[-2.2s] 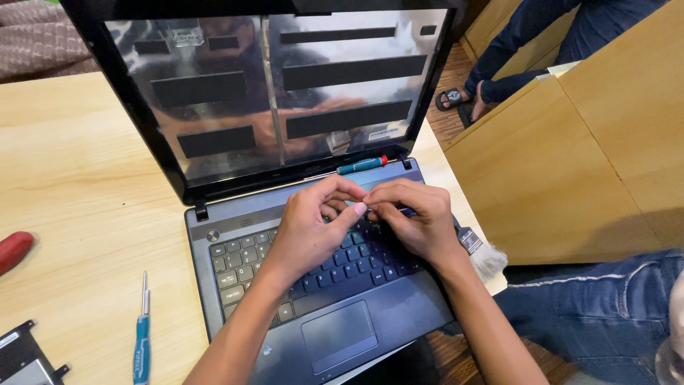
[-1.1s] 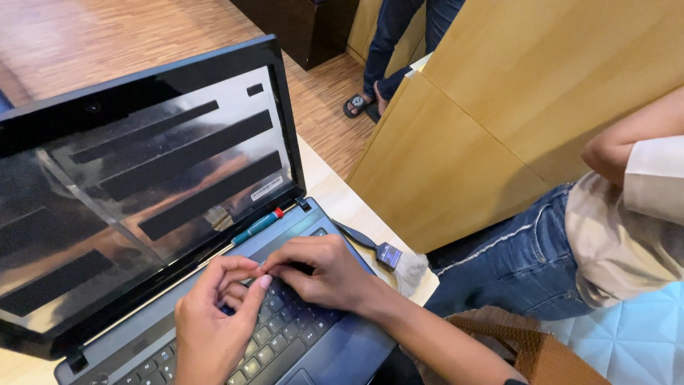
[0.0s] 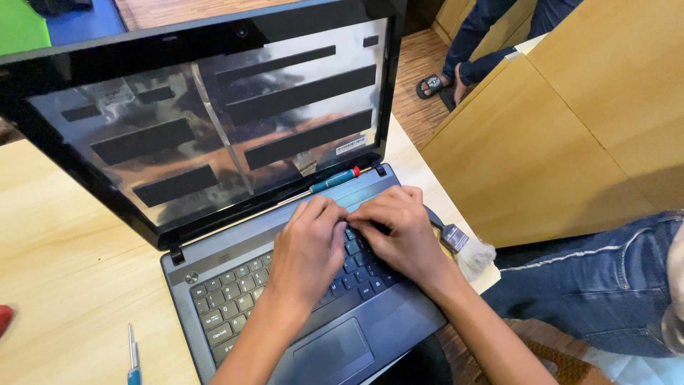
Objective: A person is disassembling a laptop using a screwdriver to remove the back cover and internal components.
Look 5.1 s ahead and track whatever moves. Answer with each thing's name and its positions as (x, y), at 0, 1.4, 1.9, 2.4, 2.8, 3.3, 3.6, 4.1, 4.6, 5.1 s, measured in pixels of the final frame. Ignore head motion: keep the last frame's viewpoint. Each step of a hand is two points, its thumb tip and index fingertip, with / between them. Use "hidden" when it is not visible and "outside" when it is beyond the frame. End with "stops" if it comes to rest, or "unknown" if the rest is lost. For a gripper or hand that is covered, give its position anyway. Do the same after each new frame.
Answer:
small black keycap: (346, 221) (356, 223) (357, 221) (362, 220) (362, 210) stops
left hand: (340, 223)/(345, 221) (349, 243)/(350, 231) (347, 239)/(351, 226) (352, 233)/(351, 233) (351, 229)/(345, 224) (347, 230)/(353, 226) (367, 234)/(356, 218) (358, 226)/(355, 214) stops
right hand: (354, 221)/(350, 223) (358, 223)/(360, 221) (369, 225)/(358, 220) (368, 232)/(367, 231) (408, 206)/(390, 206) (413, 208)/(396, 209) (413, 208)/(397, 210) (407, 208)/(393, 211) stops

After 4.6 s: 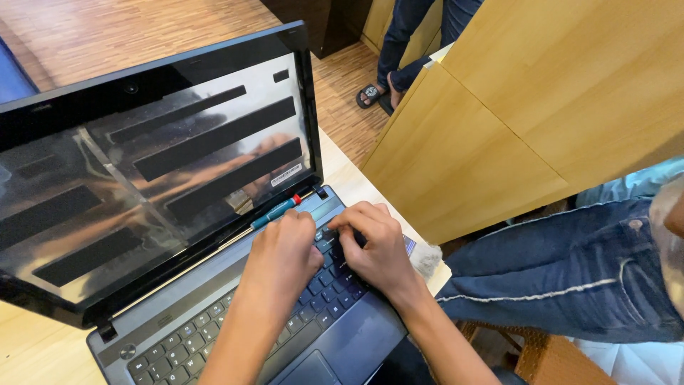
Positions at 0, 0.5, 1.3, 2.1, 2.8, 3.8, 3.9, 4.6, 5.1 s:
black-handled cleaning brush: (409, 246) (409, 246) (409, 246) (409, 246) (409, 246) (408, 233) (385, 224) (335, 207) (291, 236)
small black keycap: hidden hidden hidden hidden (317, 246) (275, 239) (273, 235) (265, 232) (270, 236)
left hand: (304, 246)/(302, 235) (308, 245)/(302, 237) (304, 249)/(315, 231) (296, 257)/(301, 232) (304, 258)/(305, 244) (271, 245)/(279, 234) (268, 241)/(273, 226) (260, 237)/(265, 224) (277, 247)/(264, 228)
right hand: (345, 224)/(330, 230) (341, 225)/(328, 230) (338, 226)/(327, 232) (340, 235)/(326, 240) (345, 240)/(328, 244) (394, 232)/(398, 214) (382, 220)/(390, 208) (327, 207)/(342, 191) (282, 244)/(294, 236)

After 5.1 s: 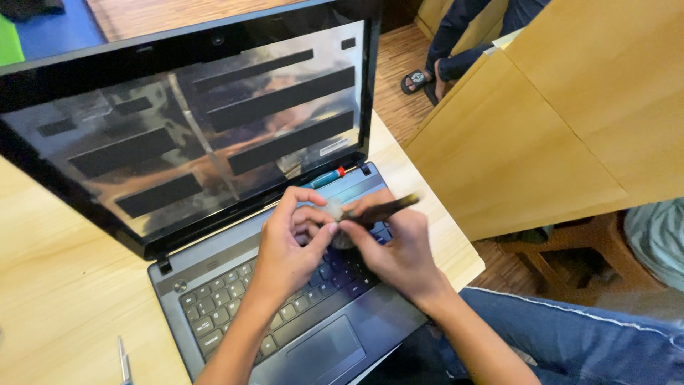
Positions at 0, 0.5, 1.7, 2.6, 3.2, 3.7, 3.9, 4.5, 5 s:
black-handled cleaning brush: (356, 217) (373, 195) (411, 201) (403, 210) (403, 210) (440, 200) (423, 216) (425, 220) (427, 223)
small black keycap: (329, 214) (332, 218) (334, 228) (340, 227) (335, 227) (333, 229) (330, 228) (342, 216) (337, 212)
left hand: (334, 226)/(324, 205) (332, 222)/(324, 216) (331, 231)/(330, 230) (335, 233)/(338, 230) (331, 233)/(333, 233) (327, 234)/(331, 234) (322, 234)/(328, 232) (334, 219)/(329, 203) (330, 214)/(329, 203)
right hand: (343, 224)/(358, 217) (363, 199)/(378, 202) (405, 191)/(401, 193) (391, 207)/(393, 196) (389, 212)/(398, 198) (426, 193)/(425, 173) (417, 218)/(410, 196) (358, 224)/(349, 206) (344, 214)/(339, 211)

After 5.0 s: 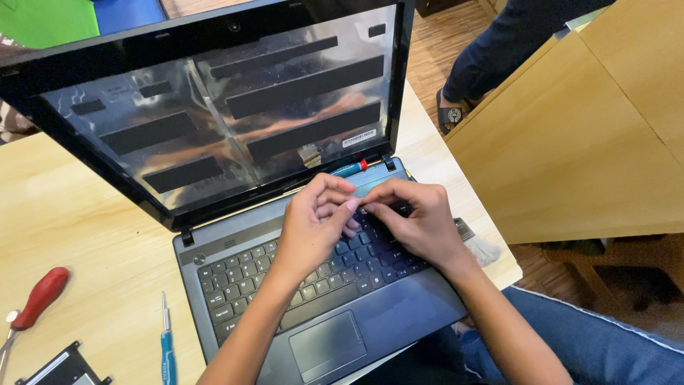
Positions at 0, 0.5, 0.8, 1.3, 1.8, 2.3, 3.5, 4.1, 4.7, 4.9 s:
left hand: (355, 204)/(355, 192) (356, 206)/(359, 209) (354, 207)/(360, 209) (354, 208)/(359, 209) (357, 210)/(362, 212) (355, 207)/(358, 209) (351, 213)/(358, 210) (351, 222)/(361, 210) (353, 220)/(354, 216) (357, 216)/(363, 205)
right hand: (368, 206)/(363, 202) (367, 213)/(362, 206) (369, 210)/(361, 203) (370, 212)/(362, 207) (370, 210)/(363, 207) (367, 209)/(362, 204) (375, 221)/(370, 206) (376, 221)/(369, 210) (389, 217)/(376, 208) (419, 200)/(409, 191)

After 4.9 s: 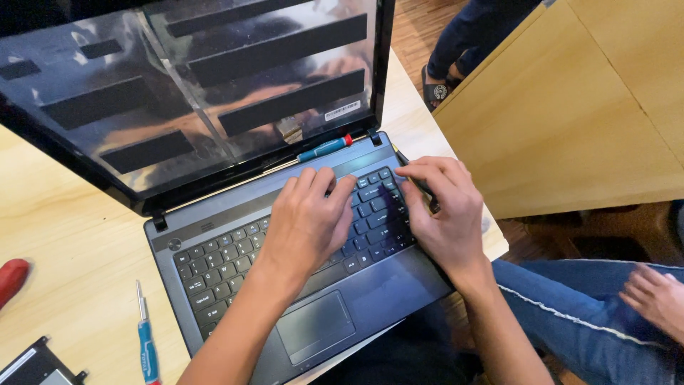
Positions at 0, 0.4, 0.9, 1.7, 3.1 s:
black-handled cleaning brush: (436, 201) (436, 201) (436, 201) (436, 201) (423, 185)
small black keycap: (362, 183) hidden hidden hidden (334, 185)
left hand: (343, 199)/(349, 187) (358, 192)/(361, 179) (362, 186)/(356, 173) (356, 184)/(354, 174) (326, 188)/(326, 188)
right hand: (407, 181)/(397, 172) (425, 199)/(427, 179) (428, 194)/(428, 180) (428, 192)/(427, 182) (402, 175)/(431, 168)

